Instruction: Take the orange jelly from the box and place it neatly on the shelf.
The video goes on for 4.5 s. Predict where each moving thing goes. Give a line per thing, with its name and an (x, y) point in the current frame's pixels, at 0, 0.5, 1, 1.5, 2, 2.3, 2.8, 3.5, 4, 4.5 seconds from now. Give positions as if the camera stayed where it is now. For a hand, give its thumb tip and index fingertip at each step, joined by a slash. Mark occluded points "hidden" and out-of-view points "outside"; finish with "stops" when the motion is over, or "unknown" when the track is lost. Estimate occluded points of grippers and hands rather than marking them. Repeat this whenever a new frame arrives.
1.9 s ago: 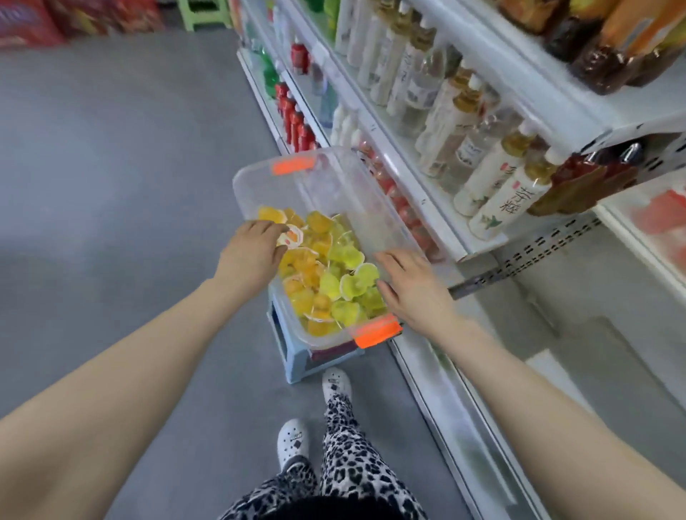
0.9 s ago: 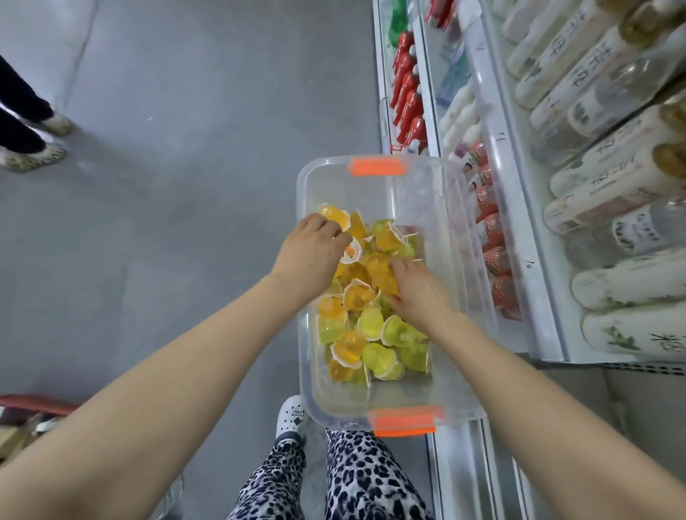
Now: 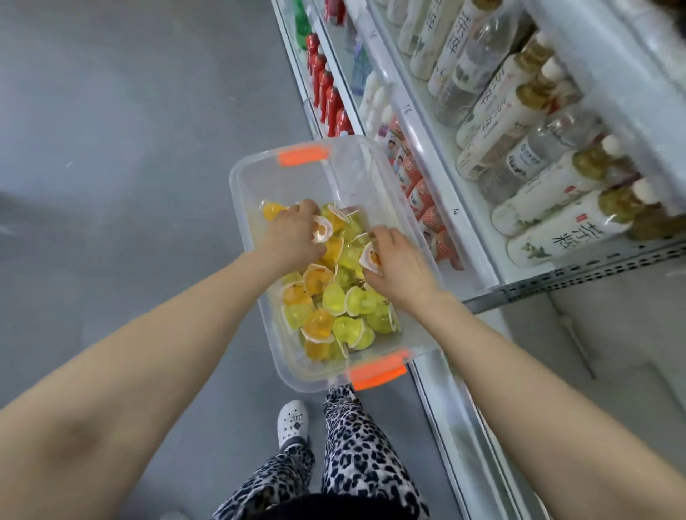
orange jelly cup: (320, 229) (407, 260) outside outside outside outside outside outside hidden hidden
orange jelly cup: (371, 258) (531, 346) outside hidden outside outside outside outside stops
left hand: (320, 245)/(314, 215) (412, 290)/(411, 246) outside outside outside outside outside outside outside outside
right hand: (368, 272)/(373, 237) (497, 332)/(533, 300) outside unknown

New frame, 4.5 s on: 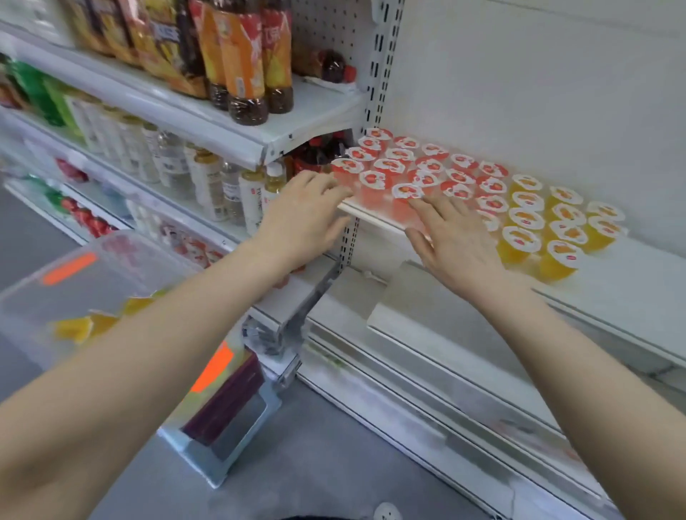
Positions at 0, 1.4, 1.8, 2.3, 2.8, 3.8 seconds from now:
orange jelly cup: hidden hidden hidden (141, 331) (119, 309) (417, 222)
orange jelly cup: hidden (129, 310) (151, 303) (166, 305) (180, 287) (521, 230)
left hand: (346, 217)/(342, 193) (83, 349)/(81, 332) (104, 330)/(107, 315) (129, 331)/(132, 315) (132, 324)/(110, 300) (435, 243)/(413, 213)
right hand: (413, 226)/(417, 202) (139, 303)/(123, 304) (170, 307)/(149, 292) (173, 310)/(160, 293) (182, 304)/(179, 276) (500, 241)/(512, 217)

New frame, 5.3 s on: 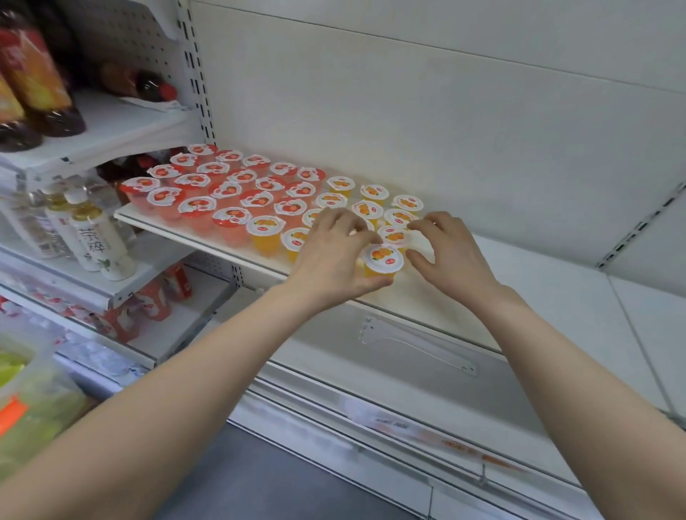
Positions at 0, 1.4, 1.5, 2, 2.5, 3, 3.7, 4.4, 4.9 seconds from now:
left hand: (392, 277)/(375, 244) (157, 245)/(149, 210) (106, 250)/(102, 218) outside outside outside outside outside outside
right hand: (413, 254)/(413, 230) (227, 230)/(236, 203) (183, 235)/(193, 208) outside outside outside outside outside outside

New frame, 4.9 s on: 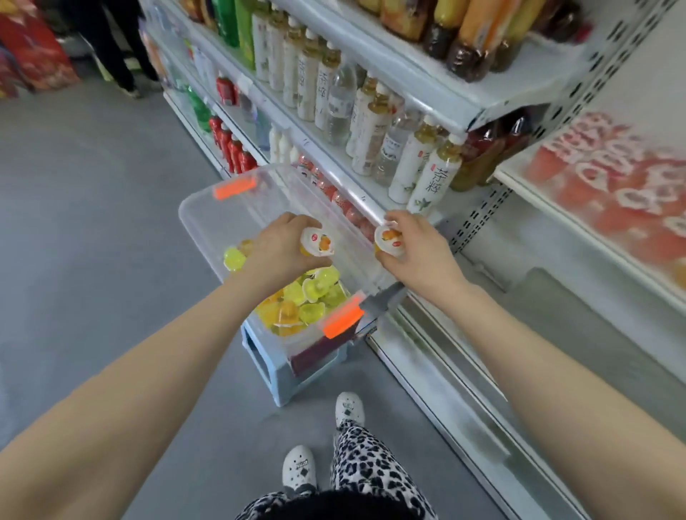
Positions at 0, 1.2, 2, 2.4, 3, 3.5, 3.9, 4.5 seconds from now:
orange jelly cup: (315, 243) outside outside outside outside outside outside outside
orange jelly cup: (390, 239) outside outside outside stops
left hand: (330, 265)/(318, 231) outside outside outside outside outside outside (681, 236)/(662, 189)
right hand: (380, 254)/(385, 220) outside outside outside outside outside outside outside

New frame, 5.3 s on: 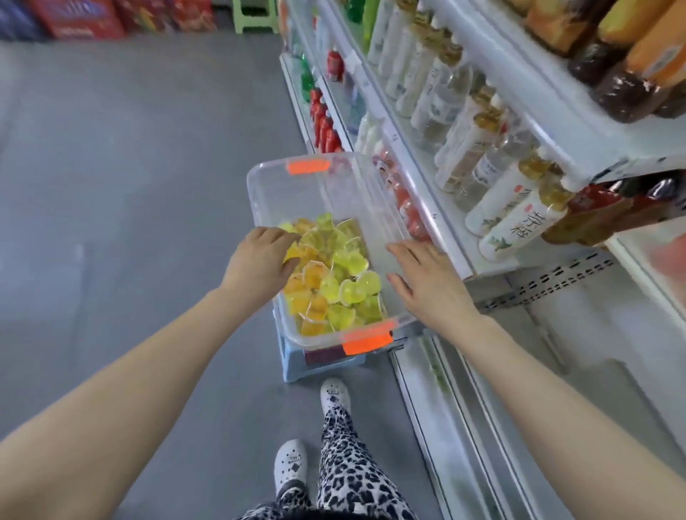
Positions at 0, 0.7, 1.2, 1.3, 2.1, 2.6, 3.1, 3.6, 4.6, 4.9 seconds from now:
orange jelly cup: hidden (300, 249) (300, 249) (300, 249) hidden hidden (319, 243) (318, 221) outside outside
orange jelly cup: (314, 274) (308, 267) (342, 241) (350, 239) (353, 253) (354, 253) (353, 251) (369, 238) outside hidden
left hand: (292, 264)/(291, 242) (279, 239)/(286, 227) (280, 245)/(286, 228) (283, 242)/(290, 227) (305, 247)/(311, 241) (303, 253)/(312, 246) (311, 252)/(310, 233) (320, 236)/(316, 206) outside outside
right hand: (393, 274)/(394, 253) (306, 273)/(305, 264) (340, 254)/(343, 234) (350, 257)/(349, 230) (359, 269)/(351, 245) (358, 268)/(352, 246) (358, 268)/(352, 246) (363, 254)/(369, 220) outside unknown

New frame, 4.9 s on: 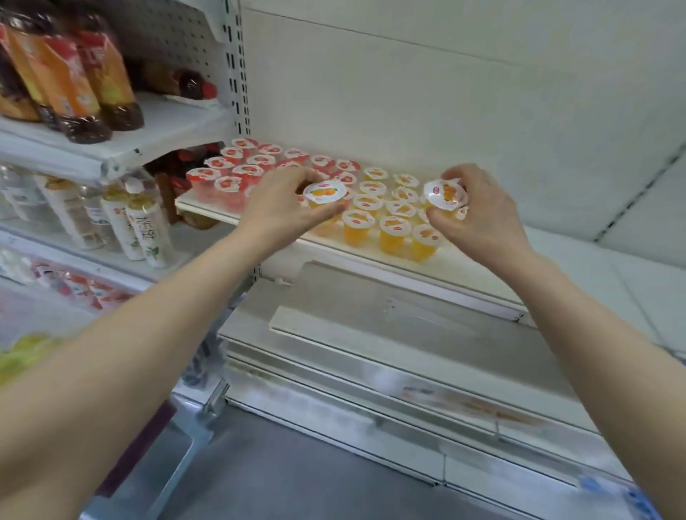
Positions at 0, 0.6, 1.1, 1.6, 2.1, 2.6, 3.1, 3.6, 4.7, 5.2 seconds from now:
orange jelly cup: (325, 195) (400, 212) (444, 221) (468, 255) (473, 254) (459, 266) hidden hidden hidden hidden
orange jelly cup: (446, 197) (480, 239) (475, 235) (478, 233) (478, 233) hidden hidden hidden hidden hidden
left hand: (345, 204)/(324, 184) (422, 222)/(392, 202) (455, 233)/(438, 209) (478, 268)/(454, 241) (484, 259)/(451, 230) (345, 219)/(330, 199) (85, 278)/(70, 251) outside outside (50, 439)/(34, 412)
right hand: (431, 211)/(444, 181) (466, 246)/(475, 235) (472, 243)/(471, 227) (505, 227)/(506, 210) (500, 214)/(500, 197) (417, 209)/(417, 188) (202, 256)/(205, 231) (47, 346)/(46, 330) outside (8, 337)/outside

